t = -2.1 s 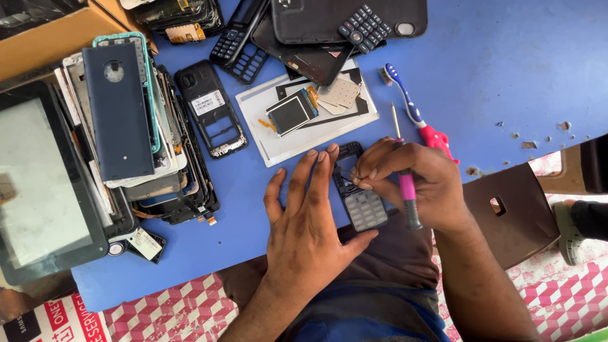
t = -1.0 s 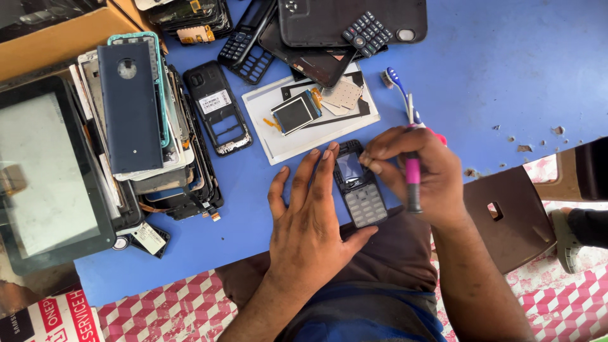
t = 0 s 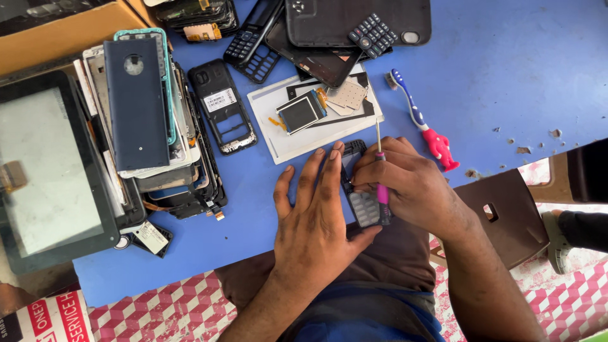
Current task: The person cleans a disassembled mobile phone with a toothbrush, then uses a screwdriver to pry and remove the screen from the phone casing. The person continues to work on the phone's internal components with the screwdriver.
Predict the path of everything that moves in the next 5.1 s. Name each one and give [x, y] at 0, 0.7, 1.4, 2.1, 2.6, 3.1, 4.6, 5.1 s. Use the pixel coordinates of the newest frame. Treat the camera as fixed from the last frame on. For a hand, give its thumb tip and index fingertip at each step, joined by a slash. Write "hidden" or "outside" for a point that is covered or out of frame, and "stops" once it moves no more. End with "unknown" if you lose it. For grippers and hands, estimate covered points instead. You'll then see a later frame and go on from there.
pink-handled screwdriver: [381, 182] [378, 182] [390, 173] [389, 173] [381, 182] [399, 172] [402, 292] [415, 308]
left hand: [375, 231]/[335, 154] [374, 232]/[337, 155] [374, 227]/[336, 154] [375, 227]/[337, 154] [376, 227]/[338, 155] [376, 225]/[339, 154] [364, 301]/[360, 293] [314, 305]/[304, 298]
right hand: [366, 185]/[362, 182] [367, 185]/[361, 180] [377, 171]/[374, 165] [359, 178]/[366, 164] [360, 181]/[361, 177] [379, 168]/[384, 164] [365, 296]/[371, 289] [369, 308]/[379, 298]

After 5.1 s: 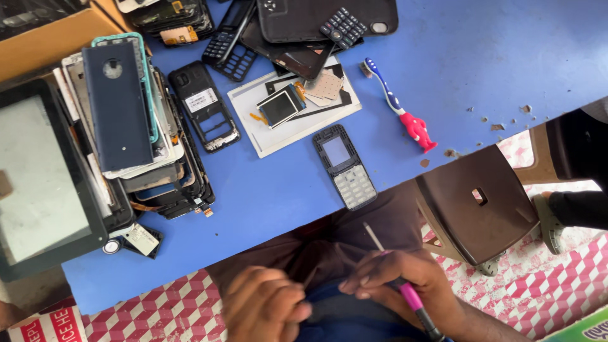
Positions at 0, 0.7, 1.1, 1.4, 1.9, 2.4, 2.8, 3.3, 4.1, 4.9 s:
pink-handled screwdriver: [407, 290] [373, 300] [359, 296] [365, 291] [380, 285] [381, 294] [382, 292] [462, 277] hidden [492, 57]
left hand: [306, 296]/[296, 292] [317, 272]/[323, 255] [327, 271]/[324, 234] [329, 279]/[331, 238] [345, 275]/[341, 274] [313, 264]/[322, 263] [336, 278]/[344, 265] [322, 291]/[326, 272] [232, 283]/[233, 269] [231, 219]/[227, 208]
right hand: [363, 295]/[371, 284] [340, 298]/[340, 284] [336, 291]/[334, 281] [346, 294]/[342, 283] [347, 290]/[353, 275] [345, 294]/[349, 274] [353, 288]/[356, 278] [429, 261]/[421, 261] outside [492, 18]/[472, 28]

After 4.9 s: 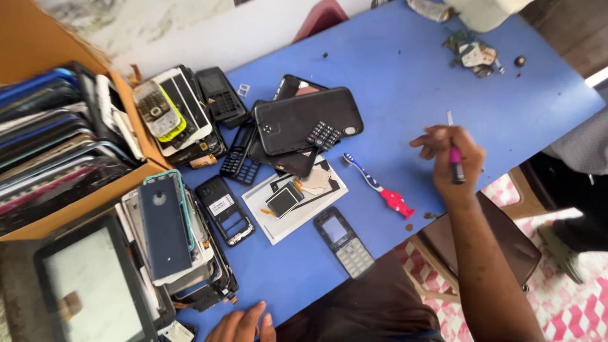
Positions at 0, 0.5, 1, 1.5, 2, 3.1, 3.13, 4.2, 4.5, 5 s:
pink-handled screwdriver: [454, 152] [435, 136] [351, 65] [358, 58] [383, 52] [366, 51] [368, 51] [336, 96] [332, 113] [365, 69]
large black smartphone case: [308, 121] [308, 121] [308, 121] [308, 121] [308, 121] [308, 121] [308, 121] [308, 156] [304, 163] [303, 161]
loose black rubber keypad: [324, 136] [324, 136] [324, 136] [324, 136] [324, 136] [324, 136] [324, 136] [322, 175] [315, 183] [315, 181]
small black phone back cover: [285, 158] [285, 158] [285, 158] [285, 158] [285, 158] [285, 158] [285, 158] [287, 201] [282, 208] [284, 208]
black phone frame with reflective inner panel: [299, 90] [299, 90] [299, 90] [299, 90] [299, 90] [299, 90] [299, 90] [294, 121] [295, 126] [291, 126]
left hand: [264, 314]/[259, 304] [261, 314]/[255, 316] [265, 322]/[258, 320] [258, 340]/[252, 332] [248, 339]/[244, 331] stops
right hand: [445, 128]/[433, 130] [404, 130]/[420, 117] [334, 76]/[334, 60] [345, 60]/[345, 50] [371, 54]/[377, 46] [353, 60]/[358, 36] [354, 58]/[361, 34] [321, 100]/[308, 94] [322, 124]/[306, 117] [352, 74]/[349, 64]

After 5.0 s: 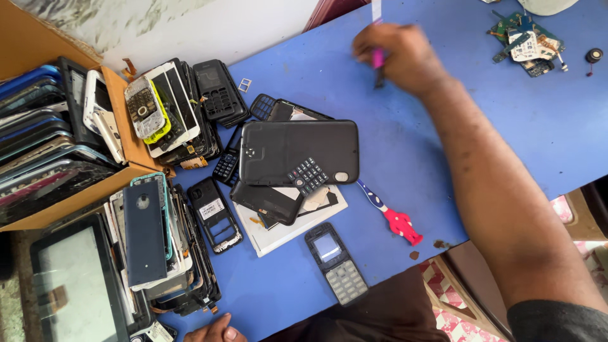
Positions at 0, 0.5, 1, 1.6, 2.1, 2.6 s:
pink-handled screwdriver: [378, 54] [439, 19] [424, 40] [420, 39] [432, 39] [481, 56]
left hand: [226, 324]/[224, 315] [228, 323]/[224, 314] [232, 314]/[227, 311] [230, 314]/[225, 310] [224, 314]/[220, 307] [223, 303]/[220, 298]
right hand: [364, 58]/[360, 47] [421, 24]/[426, 10] [406, 51]/[407, 7] [402, 56]/outside [419, 39]/[424, 14] [474, 44]/[478, 39]

